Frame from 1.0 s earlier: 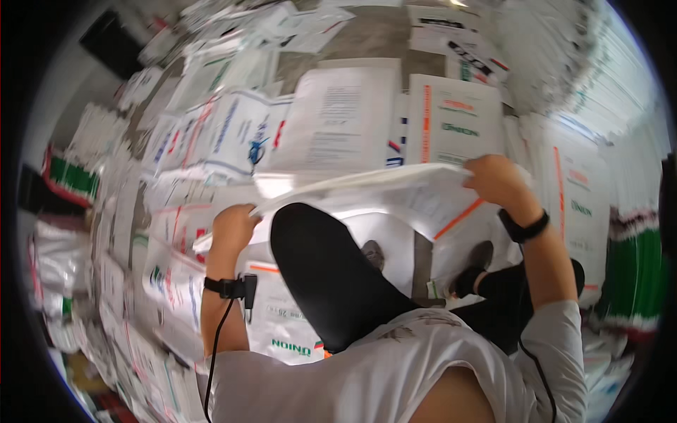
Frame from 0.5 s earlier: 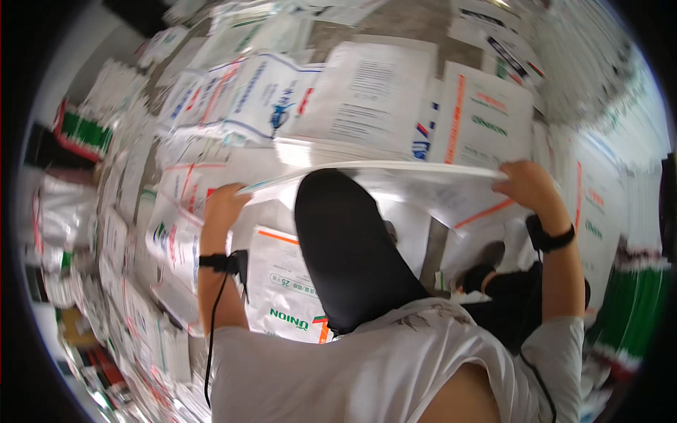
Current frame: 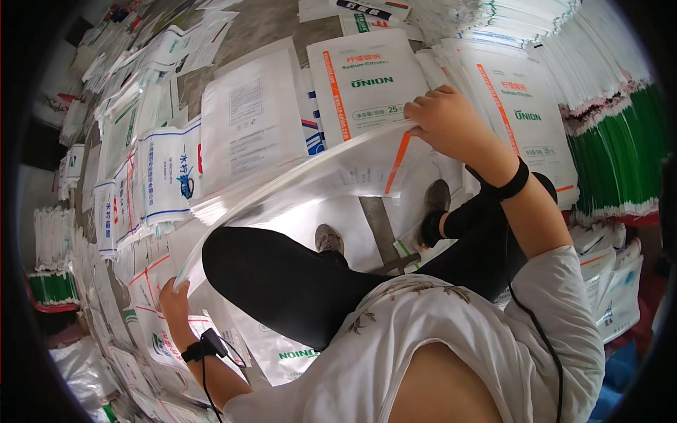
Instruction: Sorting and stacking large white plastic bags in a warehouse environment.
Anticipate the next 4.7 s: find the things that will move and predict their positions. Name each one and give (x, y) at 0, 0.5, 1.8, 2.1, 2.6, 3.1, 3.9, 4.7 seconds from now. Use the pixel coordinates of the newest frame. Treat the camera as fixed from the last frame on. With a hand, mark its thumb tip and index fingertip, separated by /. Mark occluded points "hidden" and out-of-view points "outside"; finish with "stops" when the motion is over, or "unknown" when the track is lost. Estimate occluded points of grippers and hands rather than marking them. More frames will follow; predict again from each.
bundle of white plastic bags with orange stripes: (296, 187) (308, 175) (200, 101) (244, 102) (228, 111) (232, 116) (235, 122) (245, 129)
left hand: (185, 284)/(178, 279) (197, 265)/(191, 255) (157, 34)/(160, 30) (213, 123)/(209, 115) (226, 170)/(235, 174) (220, 177)/(219, 177) (201, 190)/(182, 190) (210, 205)/(204, 213)
right hand: (416, 135)/(414, 115) (407, 149)/(401, 125) (283, 135)/(285, 134) (283, 149)/(284, 154) (278, 143)/(277, 148) (301, 140)/(310, 139) (303, 162)/(313, 160) (305, 174)/(312, 171)

